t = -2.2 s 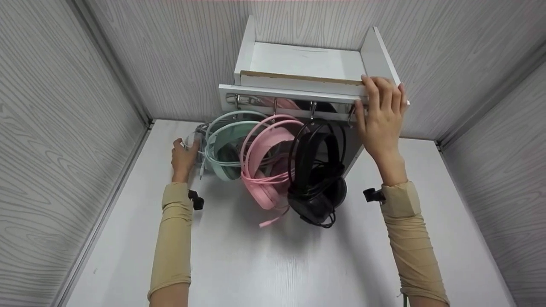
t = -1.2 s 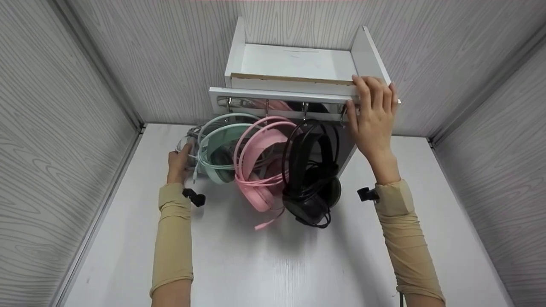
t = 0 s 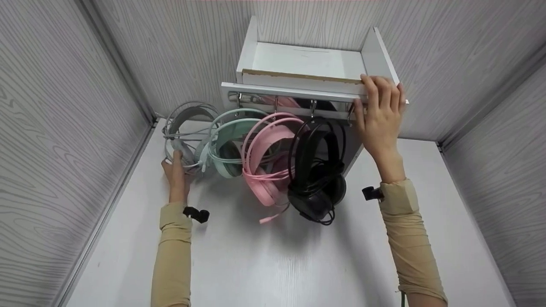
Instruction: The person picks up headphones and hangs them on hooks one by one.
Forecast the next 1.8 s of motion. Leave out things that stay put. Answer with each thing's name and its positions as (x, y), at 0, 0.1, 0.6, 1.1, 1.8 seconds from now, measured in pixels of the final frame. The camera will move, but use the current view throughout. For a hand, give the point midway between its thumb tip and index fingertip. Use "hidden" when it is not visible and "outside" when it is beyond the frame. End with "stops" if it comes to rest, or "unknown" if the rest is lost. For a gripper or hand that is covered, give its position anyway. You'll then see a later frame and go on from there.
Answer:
white-gray headphones: (191, 139) (188, 140) (177, 141) (154, 143) (133, 149)
left hand: (169, 149) (166, 151) (155, 154) (135, 162) (115, 173)

